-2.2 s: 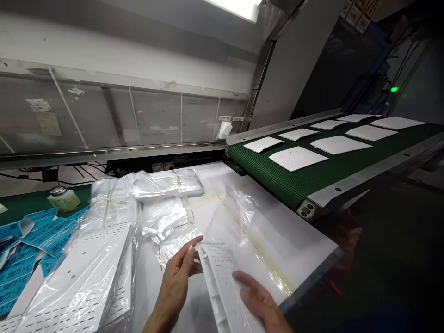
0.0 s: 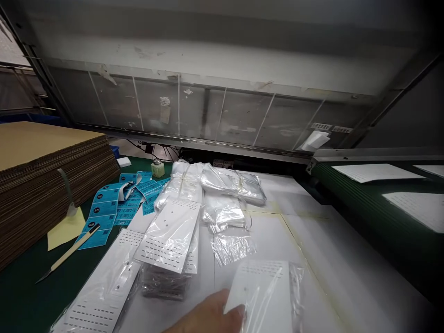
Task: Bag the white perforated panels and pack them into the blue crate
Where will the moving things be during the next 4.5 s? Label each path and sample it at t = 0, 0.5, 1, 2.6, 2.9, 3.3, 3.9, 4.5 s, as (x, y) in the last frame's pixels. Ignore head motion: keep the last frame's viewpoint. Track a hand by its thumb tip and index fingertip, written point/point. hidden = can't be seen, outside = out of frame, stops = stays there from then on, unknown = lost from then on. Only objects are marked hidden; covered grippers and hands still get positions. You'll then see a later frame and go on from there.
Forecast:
bagged white perforated panels: (262, 301) (224, 289) (221, 291) stops
pair of white perforated panels: (420, 208) (420, 208) (420, 208) (215, 277) (255, 286) (297, 271) (299, 281) (309, 299)
left hand: (243, 302)/(248, 299) (212, 297)/(202, 268) (352, 278)/(350, 258) (210, 245)/(220, 243) (229, 244)/(234, 242) (286, 263)/(288, 255) (285, 274)/(293, 265) (273, 238)/(270, 235)

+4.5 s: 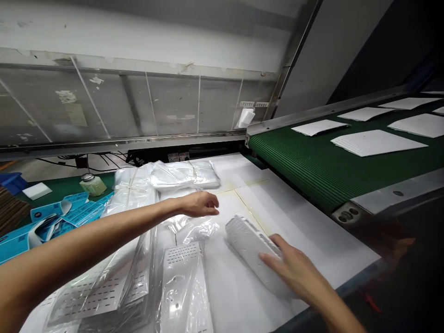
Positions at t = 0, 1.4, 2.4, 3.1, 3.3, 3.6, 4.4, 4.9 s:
pair of white perforated panels: (255, 254) (254, 236) (258, 285) (254, 288) (244, 281) (253, 258) (270, 254) (270, 263)
clear plastic bag: (191, 228) (244, 225) (260, 207) (263, 219) (251, 210) (259, 213) (271, 223) (273, 251)
left hand: (219, 218)/(220, 215) (233, 220)/(231, 221) (234, 211)/(241, 222) (229, 215)/(235, 214) (224, 214)/(229, 212) (230, 217)/(232, 228) (260, 260)/(264, 249) (255, 273)/(259, 256)
right hand: (263, 250)/(262, 245) (258, 228)/(250, 229) (273, 275)/(263, 266) (265, 280)/(259, 273) (264, 270)/(260, 252) (263, 262)/(269, 239) (286, 253)/(283, 242) (280, 272)/(287, 245)

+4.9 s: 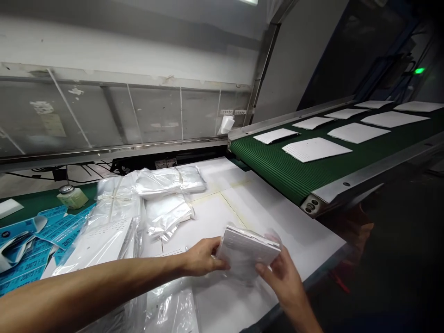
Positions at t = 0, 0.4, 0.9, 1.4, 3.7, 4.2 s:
pair of white perforated panels: (246, 254) (245, 250) (217, 237) (185, 222) hidden hidden
clear plastic bag: (246, 242) (249, 250) (217, 232) (188, 220) hidden hidden
pair of white perforated panels: (316, 149) (316, 149) (316, 149) (316, 149) (316, 149) (306, 145)
left hand: (233, 265)/(237, 250) (231, 273)/(235, 257) (209, 222)/(209, 231) (167, 239)/(179, 237) (193, 218)/(191, 229) (253, 150)/(252, 147)
right hand: (255, 261)/(262, 237) (238, 268)/(239, 259) (224, 262)/(225, 245) unknown

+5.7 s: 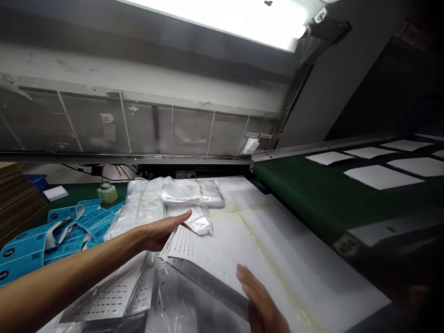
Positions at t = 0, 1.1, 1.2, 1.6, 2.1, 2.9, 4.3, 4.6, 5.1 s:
pair of white perforated panels: (205, 264) (258, 278) (262, 274) (250, 276) (244, 280) (242, 281) (244, 276) (218, 234) (202, 235)
clear plastic bag: (198, 222) (198, 222) (198, 222) (198, 222) (198, 222) (199, 223) (200, 224) (189, 218) (182, 193)
left hand: (192, 209)/(198, 237) (199, 225)/(198, 221) (196, 219)/(195, 215) (198, 228)/(194, 222) unknown

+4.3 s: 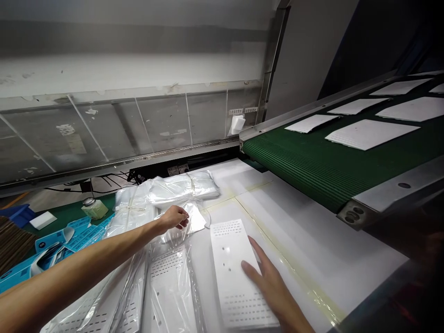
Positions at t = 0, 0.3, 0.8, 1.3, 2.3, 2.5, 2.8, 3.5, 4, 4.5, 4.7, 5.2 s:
pair of white perforated panels: (237, 273) (205, 232) (193, 234) (222, 227) (226, 287) (243, 285) (251, 260) (252, 261) (251, 260) (249, 261) (237, 245) (207, 283)
clear plastic bag: (186, 225) (170, 222) (157, 196) (143, 221) (242, 255) (251, 247) (268, 226) (273, 247) (263, 246) (250, 265) (234, 250) (171, 319)
left hand: (190, 215)/(189, 219) (179, 202)/(178, 207) (142, 174)/(143, 175) (165, 190)/(163, 197) (223, 223)/(230, 227) (217, 234)/(227, 229) (227, 248)/(224, 245) (244, 248)/(246, 233) (247, 257)/(252, 240) (240, 288)/(248, 266) (237, 242)/(239, 235) (197, 250)/(206, 259)
right hand: (246, 255)/(250, 238) (209, 223)/(215, 209) (197, 219)/(198, 216) (219, 226)/(218, 219) (270, 314)/(245, 294) (273, 300)/(252, 274) (268, 274)/(274, 245) (264, 259)/(260, 246) (259, 273)/(257, 260) (247, 285)/(247, 267) (250, 276)/(262, 253) unknown

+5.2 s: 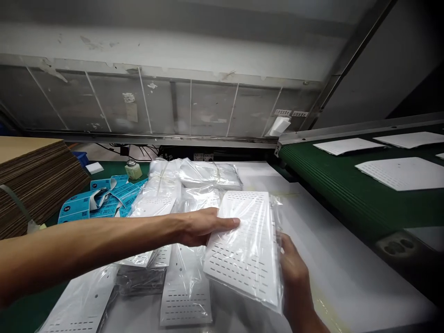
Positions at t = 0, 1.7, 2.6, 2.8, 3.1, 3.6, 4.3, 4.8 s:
pair of white perforated panels: (244, 248) hidden hidden hidden hidden hidden (232, 273) (232, 273)
clear plastic bag: (248, 248) hidden hidden hidden hidden hidden (231, 270) (231, 270)
white perforated panel: (348, 145) (348, 145) (341, 129) (310, 153) (238, 201) (211, 223) (296, 243) (294, 247)
white perforated panel: (406, 173) (406, 173) outside outside (257, 162) (211, 209) (284, 248) (286, 253)
left hand: (241, 221)/(243, 231) (244, 166)/(240, 167) (326, 130)/(319, 132) (298, 138)/(293, 147) (238, 168)/(241, 184) (217, 178)/(215, 202) (276, 226)/(278, 217) (270, 231)/(274, 220)

